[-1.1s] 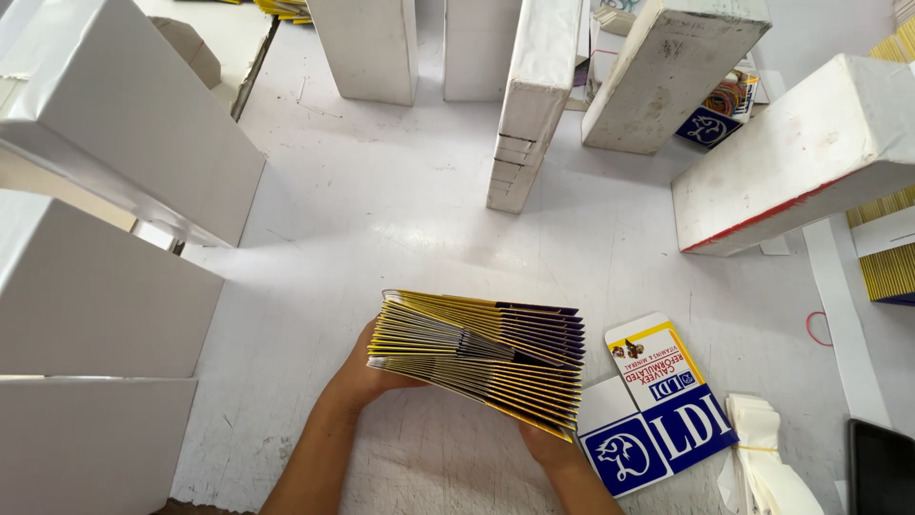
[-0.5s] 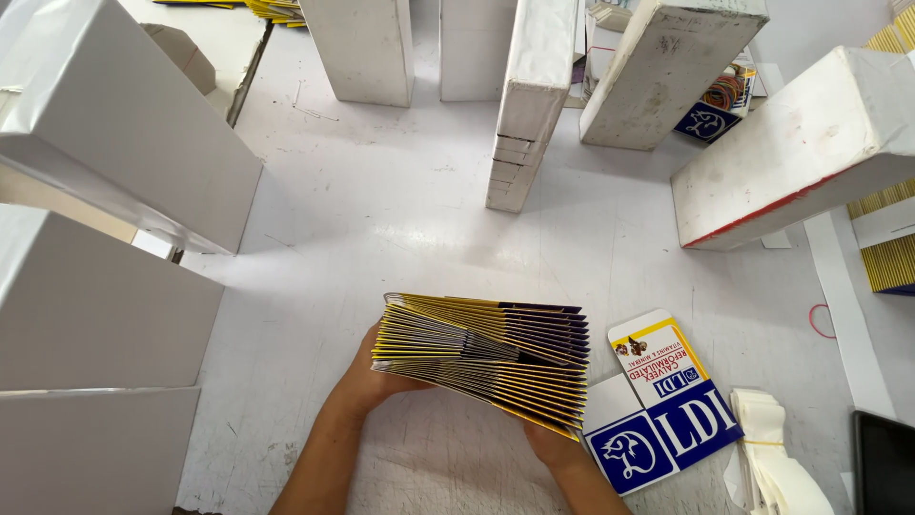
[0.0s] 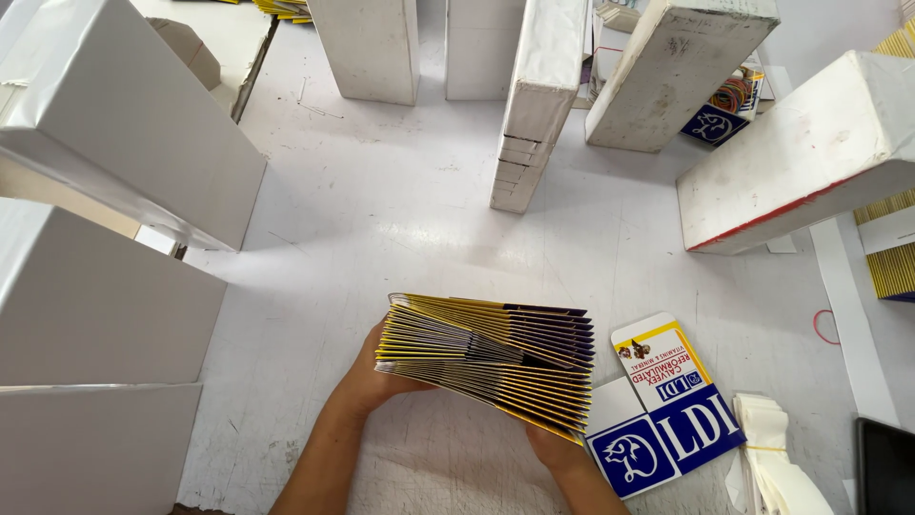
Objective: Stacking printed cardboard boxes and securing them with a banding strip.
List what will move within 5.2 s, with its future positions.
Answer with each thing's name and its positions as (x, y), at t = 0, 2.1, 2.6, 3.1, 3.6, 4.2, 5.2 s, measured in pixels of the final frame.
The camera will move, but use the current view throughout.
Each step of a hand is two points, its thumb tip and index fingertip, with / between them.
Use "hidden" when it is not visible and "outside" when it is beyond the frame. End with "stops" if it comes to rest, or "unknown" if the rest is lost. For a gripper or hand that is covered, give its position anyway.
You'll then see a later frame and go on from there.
thick stack of printed LDI cartons: (489, 360) hidden hidden (482, 359) (501, 400) (534, 390) outside
smaller batch of printed LDI cartons: hidden outside outside hidden hidden (446, 237) (688, 429)
left hand: (443, 385)/(432, 318) outside outside unknown

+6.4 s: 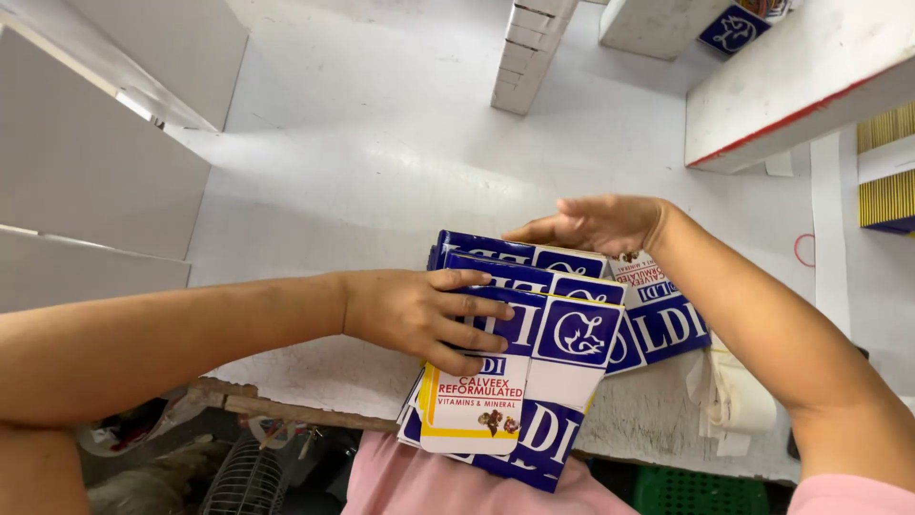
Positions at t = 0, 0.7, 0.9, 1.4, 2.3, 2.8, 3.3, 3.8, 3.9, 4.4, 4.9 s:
thick stack of printed LDI cartons: (515, 265) (542, 339) (526, 348) (514, 382) (508, 382) (501, 414) (511, 390) (536, 364) stops
left hand: (446, 361)/(470, 373) (356, 303)/(397, 275) (267, 334)/(357, 239) (348, 380)/(396, 279) (381, 384)/(410, 319) (374, 374)/(395, 298) (596, 511)/(566, 312) (595, 488)/(556, 298) (596, 467)/(557, 298) (589, 443)/(558, 297) (585, 449)/(558, 296)
right hand: (556, 222)/(504, 246) (608, 361)/(566, 267) (578, 354)/(573, 280) (607, 353)/(564, 305) (627, 343)/(577, 296) (578, 327)/(559, 307) (540, 320)/(536, 334) (676, 443)/(669, 411) (656, 471)/(653, 451) (649, 471)/(640, 451) (670, 478)/(652, 458)

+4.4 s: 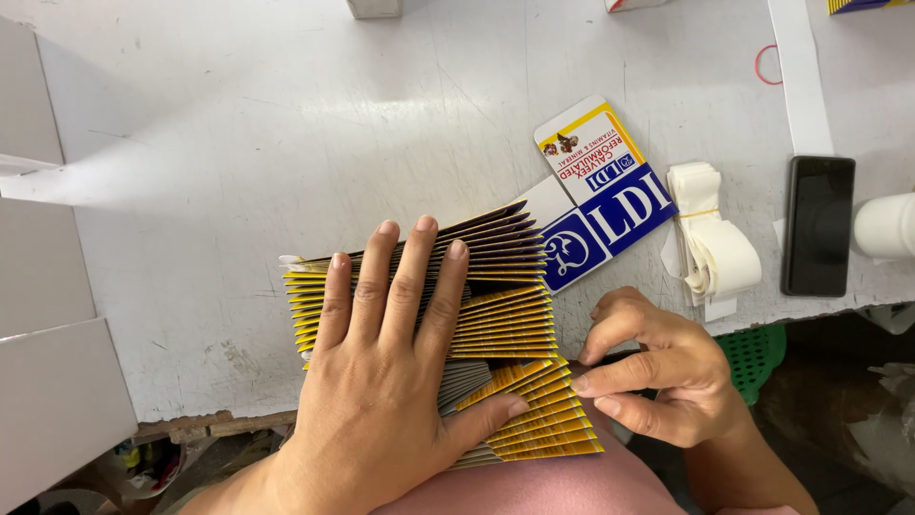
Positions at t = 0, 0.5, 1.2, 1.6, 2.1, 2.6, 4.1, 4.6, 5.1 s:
thick stack of printed LDI cartons: (446, 338) (445, 331) (443, 335) (436, 332) (461, 376) (469, 352) (499, 373) (495, 364) (474, 354)
left hand: (521, 403)/(451, 248) (522, 407)/(452, 247) (518, 393)/(446, 239) (514, 410)/(436, 247) (526, 499)/(502, 363) (278, 283)/(286, 230) (308, 426)/(346, 290) (312, 426)/(354, 294) (355, 358)/(351, 279)
right hand: (598, 409)/(584, 391) (622, 411)/(601, 394) (563, 430)/(566, 396) (648, 416)/(628, 383) (542, 235)/(540, 203) (369, 273)/(384, 269) (577, 278)/(544, 263) (569, 256)/(522, 268) (583, 266)/(532, 228)

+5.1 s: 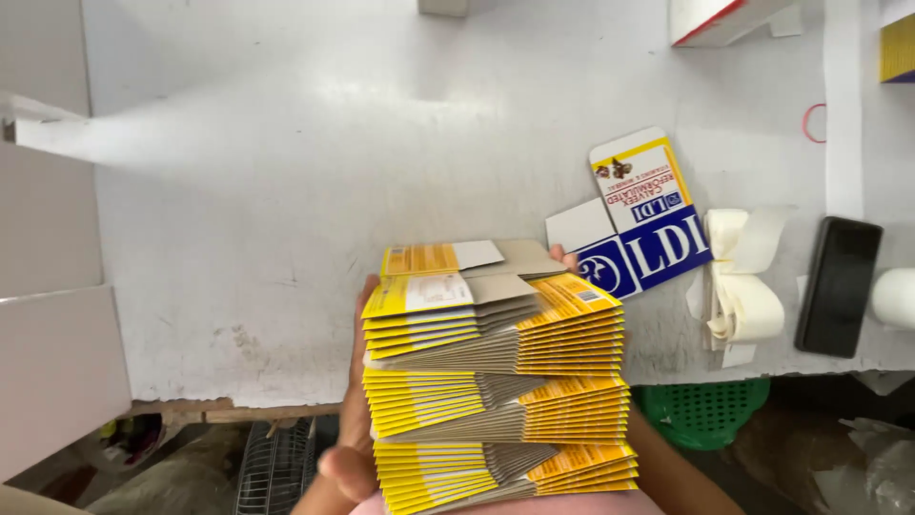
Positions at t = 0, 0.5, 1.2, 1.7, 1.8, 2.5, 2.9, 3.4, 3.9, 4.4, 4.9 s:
thick stack of printed LDI cartons: (497, 375) (497, 384) (472, 369) (475, 261) (475, 250) (455, 247) (463, 241) (411, 235) (417, 247) (451, 114) (504, 1)
left hand: (388, 362)/(382, 279) (335, 395)/(356, 275) (427, 440)/(361, 295) (439, 360)/(378, 208) (429, 323)/(371, 195) (395, 354)/(275, 188) (368, 311)/(355, 165) (390, 285)/(355, 193) (390, 256)/(371, 192) (370, 215)/(290, 59) (426, 103)/outside
right hand: (616, 303)/(568, 256) (544, 315)/(557, 274) (530, 391)/(540, 304) (500, 324)/(511, 269) (493, 304)/(500, 257) (524, 244)/(509, 225) (517, 233)/(502, 222) (454, 290)/(436, 136) (455, 268)/(432, 162) (506, 218)/(526, 94) (511, 122)/(519, 55)

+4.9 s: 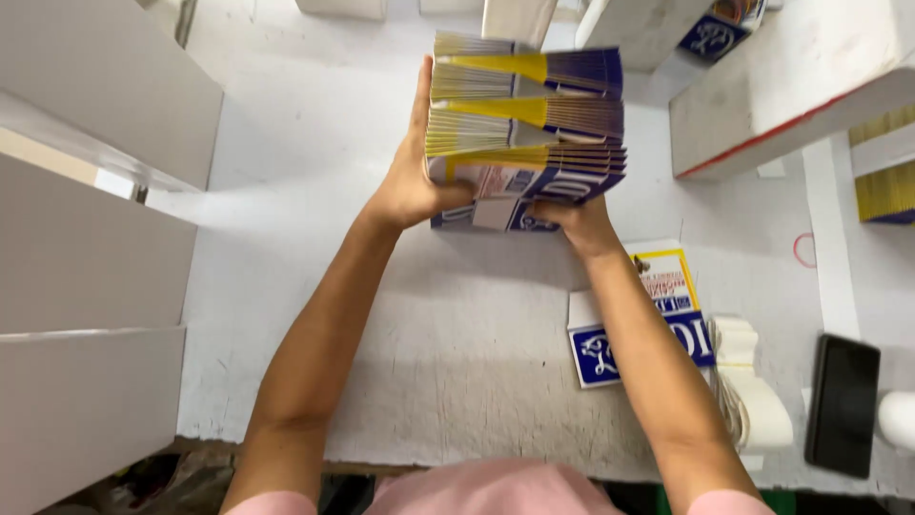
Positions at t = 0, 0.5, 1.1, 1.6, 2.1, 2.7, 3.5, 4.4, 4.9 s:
thick stack of printed LDI cartons: (526, 132) (522, 131) (518, 127) (523, 132) (522, 116) (481, 207) (289, 295) stops
white paper banding strip: (831, 236) (831, 236) (831, 236) (831, 236) (831, 236) (831, 236) (816, 223) hidden hidden
left hand: (464, 199)/(427, 60) (453, 194)/(483, 147) (457, 206)/(400, 98) (471, 214)/(420, 79) (470, 207)/(413, 102) (450, 242)/(434, 177) (244, 304)/(245, 279) (244, 301)/(257, 285) (244, 300)/(262, 290)
right hand: (529, 215)/(536, 167) (532, 226)/(549, 182) (541, 224)/(534, 183) (539, 228)/(522, 175) (531, 217)/(532, 176) (539, 272)/(538, 191) (811, 293)/(837, 285) unknown

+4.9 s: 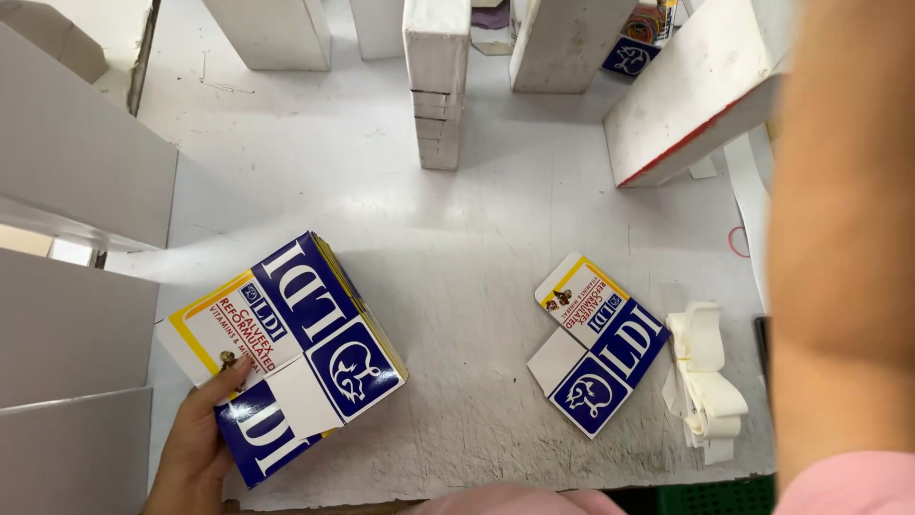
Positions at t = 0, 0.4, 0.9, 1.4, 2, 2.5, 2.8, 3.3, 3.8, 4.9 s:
thick stack of printed LDI cartons: (290, 355) (293, 349) (293, 349) (302, 359) (446, 440) (524, 462) (553, 473) (541, 442) (545, 442) (537, 464)
single flat LDI carton: (596, 343) (596, 343) (598, 346) (669, 314) stops
white paper banding strip: hidden (489, 208) (473, 288) (495, 303) (538, 356) stops
left hand: (242, 362)/(258, 350) (248, 358)/(263, 346) (248, 361)/(260, 341) (273, 391)/(276, 358) (384, 490)/(390, 428) (479, 506)/(451, 426) outside/(414, 390) (492, 472)/(471, 391) (504, 493)/(478, 412) outside

